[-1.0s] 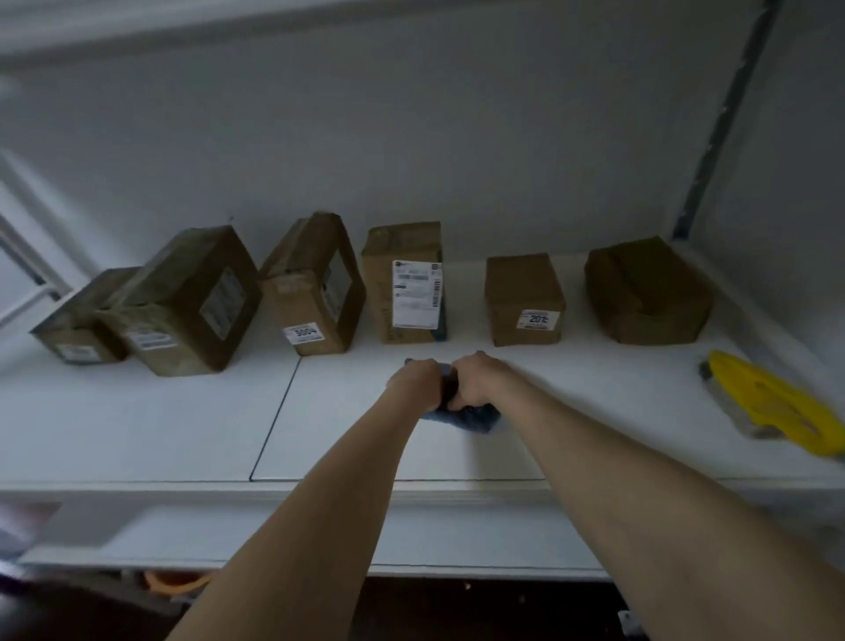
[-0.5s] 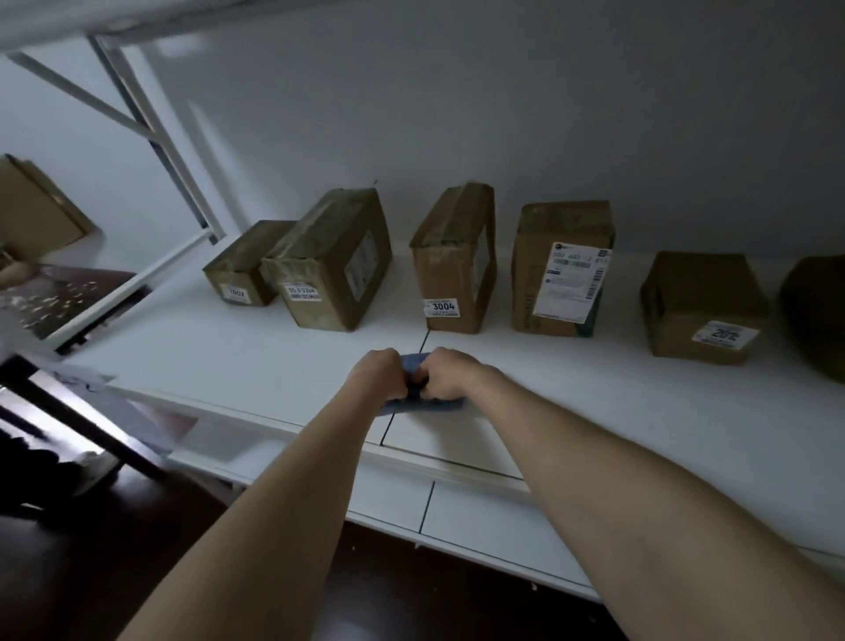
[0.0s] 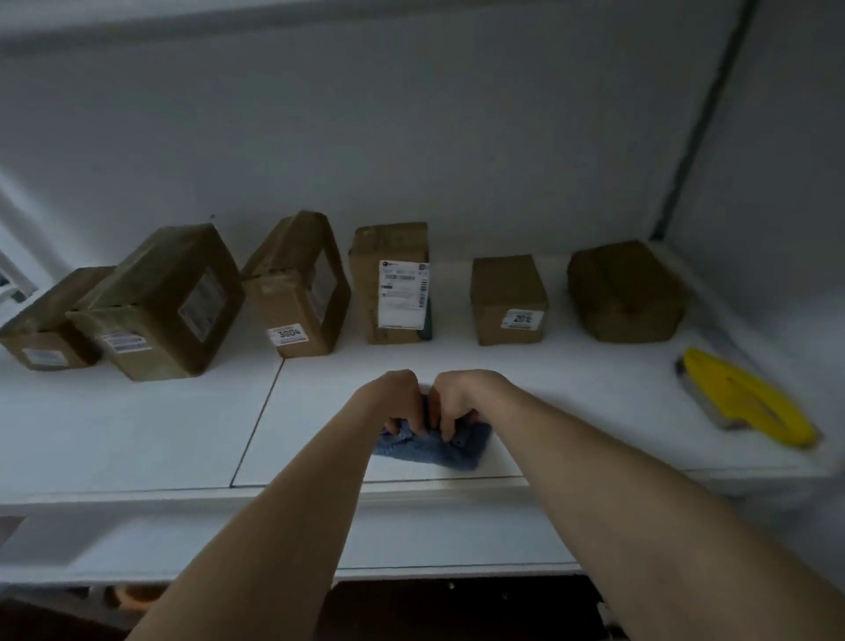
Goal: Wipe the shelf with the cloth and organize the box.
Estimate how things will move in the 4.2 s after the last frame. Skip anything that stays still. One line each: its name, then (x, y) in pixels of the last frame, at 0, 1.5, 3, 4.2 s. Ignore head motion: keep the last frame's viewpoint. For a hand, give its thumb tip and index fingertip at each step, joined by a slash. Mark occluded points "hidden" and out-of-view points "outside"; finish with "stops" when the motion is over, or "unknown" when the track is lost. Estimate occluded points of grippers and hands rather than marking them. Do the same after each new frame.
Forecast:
blue cloth: (433, 440) (593, 489) (601, 404) (599, 404)
left hand: (422, 441)/(409, 423) (577, 488)/(579, 471) (590, 430)/(594, 425) (593, 432)/(592, 422)
right hand: (448, 438)/(440, 421) (627, 480)/(605, 468) (626, 411)/(629, 401) (616, 412)/(612, 401)

